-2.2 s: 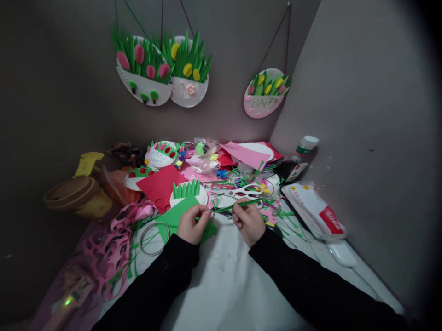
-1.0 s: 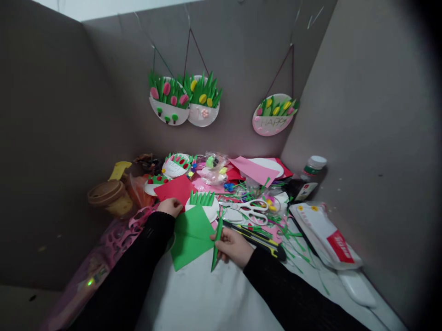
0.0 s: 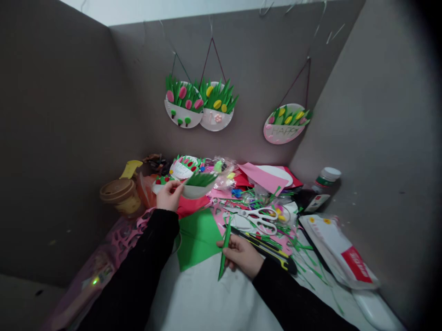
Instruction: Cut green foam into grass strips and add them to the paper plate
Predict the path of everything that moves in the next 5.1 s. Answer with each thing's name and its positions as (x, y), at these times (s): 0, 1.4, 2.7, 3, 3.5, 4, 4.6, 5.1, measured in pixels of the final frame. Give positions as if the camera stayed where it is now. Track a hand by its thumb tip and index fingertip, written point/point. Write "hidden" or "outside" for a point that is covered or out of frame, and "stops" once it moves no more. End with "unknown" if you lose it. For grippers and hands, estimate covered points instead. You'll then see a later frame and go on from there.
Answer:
half paper plate with green grass: (198, 188) (217, 222) (220, 223) (220, 222) (221, 223) (220, 223) (215, 210) (212, 208)
folded green grass strip: (225, 248) (238, 217) (238, 216) (238, 215) (240, 216) (240, 218) (240, 217) (238, 214)
left hand: (183, 188)/(183, 189) (205, 217)/(200, 219) (207, 218)/(202, 221) (206, 217)/(200, 220) (208, 217)/(201, 221) (205, 216)/(201, 218) (209, 221)/(205, 214) (208, 219)/(202, 212)
right hand: (220, 251)/(219, 246) (233, 221)/(237, 226) (239, 218)/(243, 226) (239, 218)/(243, 226) (237, 218)/(242, 225) (234, 222)/(237, 216) (241, 223)/(250, 210) (238, 222)/(242, 217)

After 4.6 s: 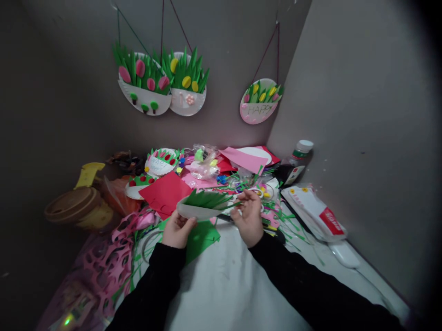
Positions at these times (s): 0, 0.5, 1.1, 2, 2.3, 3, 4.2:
half paper plate with green grass: (201, 206) (198, 205) (204, 208) (206, 209) (208, 210) (213, 218) (200, 214)
folded green grass strip: (229, 206) (227, 202) (230, 207) (229, 204) (231, 204) (237, 211) hidden
left hand: (198, 217)/(192, 210) (196, 215)/(189, 208) (200, 218)/(193, 209) (203, 219)/(197, 210) (205, 221)/(199, 211) (204, 225)/(201, 221) (199, 220)/(194, 216)
right hand: (231, 211)/(238, 196) (227, 210)/(231, 204) (227, 208)/(229, 209) (227, 206)/(229, 205) (227, 206)/(233, 203) (222, 220)/(229, 189) (225, 221)/(226, 218)

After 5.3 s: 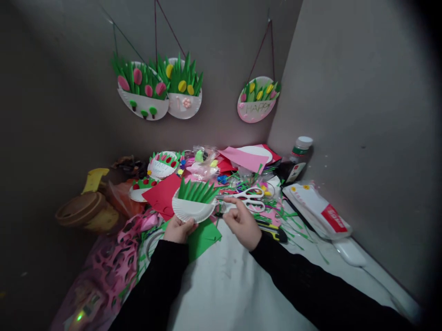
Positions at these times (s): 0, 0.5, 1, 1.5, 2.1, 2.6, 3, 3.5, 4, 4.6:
half paper plate with green grass: (194, 204) (206, 213) (209, 203) (208, 206) (214, 200) (204, 219) stops
green craft sheet: (200, 236) (200, 236) (200, 236) (200, 236) (192, 233) (193, 221) (219, 189) stops
thin white tape roll: (157, 245) (157, 245) (157, 245) (157, 245) (157, 245) (157, 245) (159, 243) (160, 240) (160, 198) (173, 196)
left hand: (198, 219)/(193, 210) (192, 214)/(192, 212) (173, 210)/(175, 208) (192, 252)/(196, 241) (196, 247)/(199, 245) (167, 263)/(174, 251) (160, 240)/(169, 230) (162, 249)/(162, 250) (158, 210)/(158, 210) (199, 240)/(200, 227)
right hand: (222, 217)/(222, 204) (225, 210)/(230, 217) (225, 201)/(227, 195) (217, 228)/(218, 231) (212, 229)/(209, 213) (227, 223)/(216, 218) (238, 203)/(235, 195) (239, 206)/(236, 197) (243, 204)/(241, 196) (241, 206)/(241, 197)

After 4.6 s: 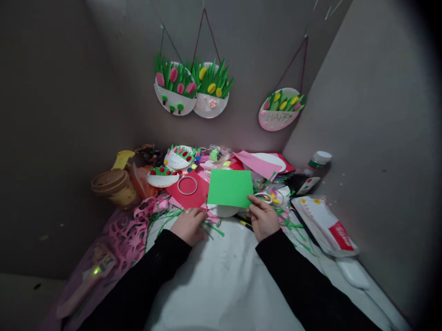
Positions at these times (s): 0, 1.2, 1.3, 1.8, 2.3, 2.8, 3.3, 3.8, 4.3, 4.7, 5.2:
green craft sheet: (231, 188) (202, 217) (203, 216) (206, 217) (206, 215) stops
left hand: (205, 229)/(207, 218) (191, 219)/(189, 207) (198, 229)/(199, 221) (202, 235)/(202, 238) (201, 230)/(199, 235) (201, 231)/(198, 234) (188, 233)/(189, 231) (193, 236)/(191, 238) (194, 235)/(200, 236) (203, 236)/(202, 237) (195, 228)/(193, 233)
right hand: (249, 205)/(250, 197) (219, 233)/(218, 236) (219, 235)/(220, 238) (218, 235)/(218, 238) (216, 232)/(219, 235) (216, 232)/(219, 234) (226, 231)/(222, 230) (222, 240)/(215, 237) (219, 237)/(221, 241) (219, 236)/(220, 239) (221, 228)/(220, 232)

